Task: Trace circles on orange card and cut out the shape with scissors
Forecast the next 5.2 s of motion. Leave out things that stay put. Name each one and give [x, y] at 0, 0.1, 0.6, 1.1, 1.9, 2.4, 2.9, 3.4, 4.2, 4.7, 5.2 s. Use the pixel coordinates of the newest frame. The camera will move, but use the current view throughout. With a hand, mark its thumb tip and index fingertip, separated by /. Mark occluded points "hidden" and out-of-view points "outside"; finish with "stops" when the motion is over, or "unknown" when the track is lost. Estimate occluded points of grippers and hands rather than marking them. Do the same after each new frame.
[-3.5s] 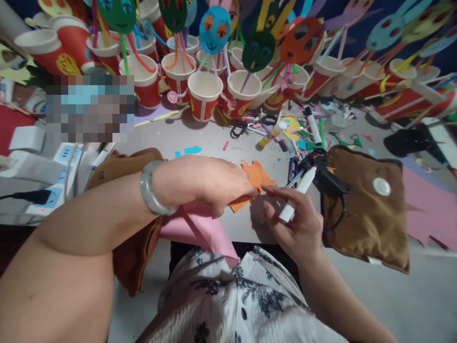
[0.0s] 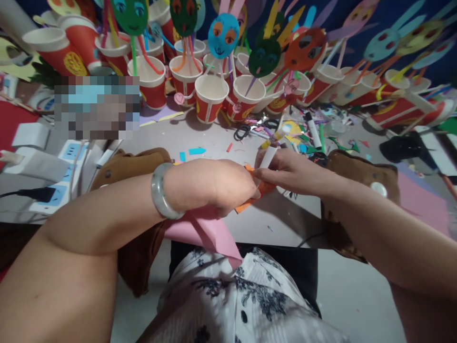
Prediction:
white marker pen: [266, 162] [264, 162] [260, 164] [257, 162] [269, 164] [293, 181] [298, 211] [288, 223] [284, 190] hidden hidden
left hand: [224, 201]/[244, 207] [226, 199]/[244, 205] [227, 201]/[239, 207] [231, 200]/[240, 205] [229, 203]/[241, 205] [229, 206]/[246, 206] [230, 205]/[253, 204] [230, 204]/[246, 205] [229, 208]/[249, 202] [224, 204]/[232, 201] [221, 204]/[221, 205]
right hand: [248, 173]/[262, 179] [248, 174]/[261, 178] [251, 176]/[257, 181] [246, 176]/[254, 180] [253, 173]/[266, 177] [275, 180]/[278, 189] [279, 205]/[283, 208] [269, 215]/[272, 216] [260, 200]/[264, 188] unknown

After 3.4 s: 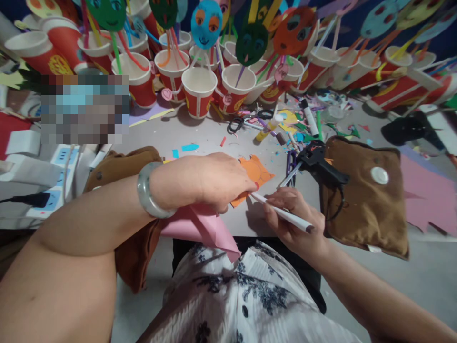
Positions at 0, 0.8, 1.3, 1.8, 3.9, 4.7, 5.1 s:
white marker pen: [283, 213] [278, 181] hidden hidden [305, 197] stops
small red bottle cap: [256, 186] [259, 180] hidden hidden [273, 191] stops
orange card piece: [252, 177] [252, 177] [251, 178] [245, 178] [236, 183] stops
left hand: [224, 198]/[241, 198] [222, 202]/[244, 195] [218, 198]/[227, 195] [215, 199]/[215, 200] [210, 204]/[195, 188] unknown
right hand: [265, 207]/[267, 208] [255, 192]/[257, 180] unknown

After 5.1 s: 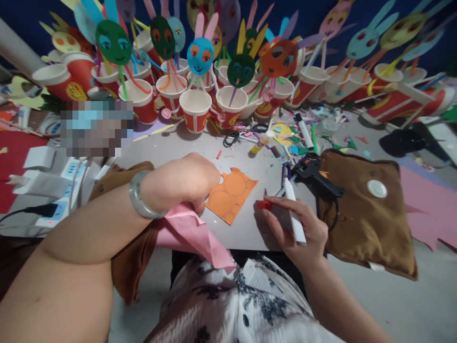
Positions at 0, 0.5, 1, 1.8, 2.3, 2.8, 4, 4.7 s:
white marker pen: [293, 210] [293, 209] [292, 210] [293, 206] [276, 191] [277, 189] [292, 190] [244, 177]
small red bottle cap: [264, 204] [264, 205] [263, 205] [262, 201] [247, 192] [247, 194] [255, 191] [222, 184]
left hand: [198, 203]/[193, 199] [197, 202]/[195, 200] [201, 200]/[202, 199] [213, 189]/[211, 191] [213, 189]/[213, 192] [211, 190]/[211, 193] [202, 204]/[195, 202] [195, 199]/[192, 196]
right hand: [265, 212]/[269, 200] [264, 212]/[269, 200] [264, 212]/[267, 201] [264, 208]/[267, 195] [251, 197]/[255, 187] [254, 197]/[257, 185] [256, 197]/[266, 185] [224, 186]/[227, 177]

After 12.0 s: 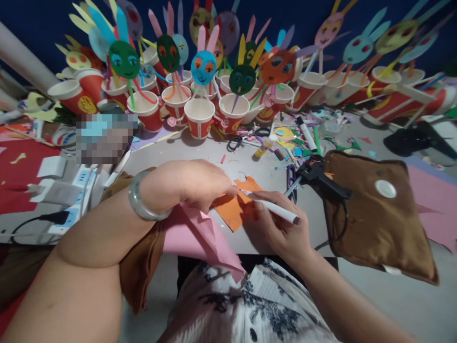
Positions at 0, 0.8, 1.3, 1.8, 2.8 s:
white marker pen: [271, 207] [258, 203] [256, 203] [279, 209] [262, 209]
right hand: [257, 203]/[250, 196] [245, 213]/[239, 198] [245, 214]/[238, 198] [263, 206]/[260, 190] [249, 205]/[248, 203]

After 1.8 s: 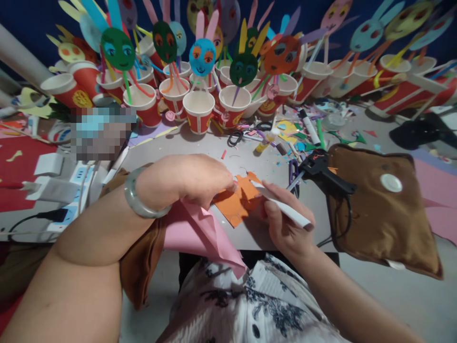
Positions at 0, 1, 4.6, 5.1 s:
white marker pen: [281, 204] [263, 204] [222, 153] [234, 151]
right hand: [265, 201]/[261, 185] [250, 200]/[250, 198] [212, 169]/[224, 170] [233, 163]/[235, 167]

